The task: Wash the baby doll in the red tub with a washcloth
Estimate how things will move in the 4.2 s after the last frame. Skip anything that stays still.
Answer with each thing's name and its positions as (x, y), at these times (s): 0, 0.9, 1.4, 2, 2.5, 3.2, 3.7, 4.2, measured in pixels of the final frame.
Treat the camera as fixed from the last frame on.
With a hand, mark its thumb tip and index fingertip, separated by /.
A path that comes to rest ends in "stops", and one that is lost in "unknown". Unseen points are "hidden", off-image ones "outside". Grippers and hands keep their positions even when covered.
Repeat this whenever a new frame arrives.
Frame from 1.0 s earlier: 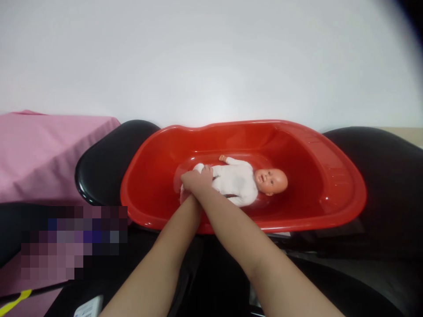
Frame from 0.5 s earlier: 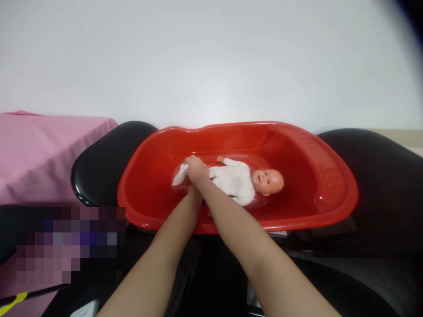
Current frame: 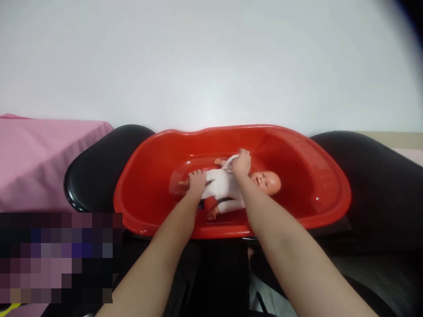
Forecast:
baby doll with white body: (226, 185) (223, 186) (229, 191) (229, 194) stops
white washcloth: (231, 163) (222, 162) (226, 164) (239, 162) (241, 168) (241, 172) stops
left hand: (204, 177)/(203, 175) (205, 180)/(203, 176) (217, 171)/(215, 158) (221, 172)/(221, 165) (217, 160)/(219, 163) stops
right hand: (237, 158)/(237, 152) (222, 168)/(226, 163) (226, 170)/(227, 163) (242, 145)/(241, 148) (240, 160)/(241, 158) (249, 167)/(248, 165) (245, 170)/(252, 171) (250, 171)/(253, 170)

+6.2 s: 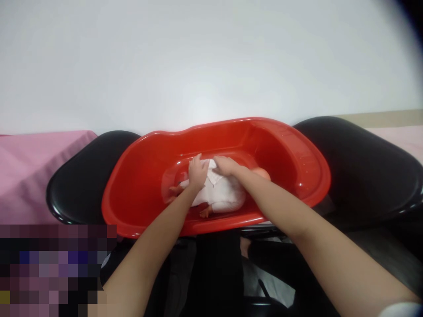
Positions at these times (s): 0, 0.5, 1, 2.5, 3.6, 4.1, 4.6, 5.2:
white washcloth: (211, 171) (212, 172) (212, 173) (210, 171) (214, 158) (213, 150) (211, 151) (217, 146)
right hand: (213, 169)/(214, 164) (213, 169)/(212, 165) (212, 169)/(211, 167) (214, 167)/(211, 170) (213, 145)/(212, 150) (219, 138)/(217, 140) (215, 141)/(214, 145) (223, 137)/(219, 139)

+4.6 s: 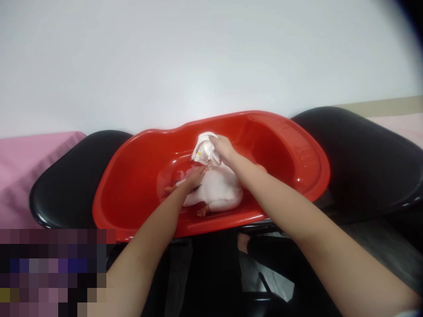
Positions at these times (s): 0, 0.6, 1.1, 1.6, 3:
baby doll with white body: (217, 188) (217, 188) (214, 182) (215, 179) (211, 167)
white washcloth: (206, 149) (211, 143) (226, 144) (234, 149) (217, 158)
left hand: (205, 170)/(207, 167) (219, 175)/(219, 165) (223, 207)/(234, 192) (221, 200)/(230, 183) (215, 185)/(224, 179)
right hand: (209, 138)/(208, 142) (217, 133)/(213, 135) (232, 131)/(223, 140) (237, 134)/(235, 146) (227, 161)/(220, 159)

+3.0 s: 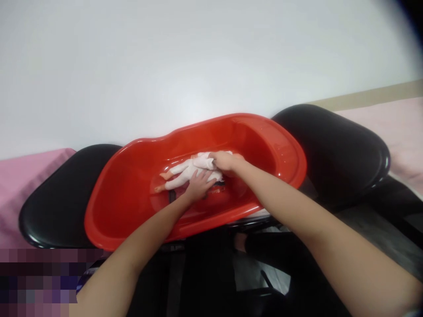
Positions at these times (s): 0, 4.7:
baby doll with white body: (202, 171) (196, 163)
white washcloth: (206, 161) (211, 185)
left hand: (207, 188)/(215, 181) (194, 162)/(197, 159)
right hand: (215, 163)/(209, 162) (203, 180)/(201, 182)

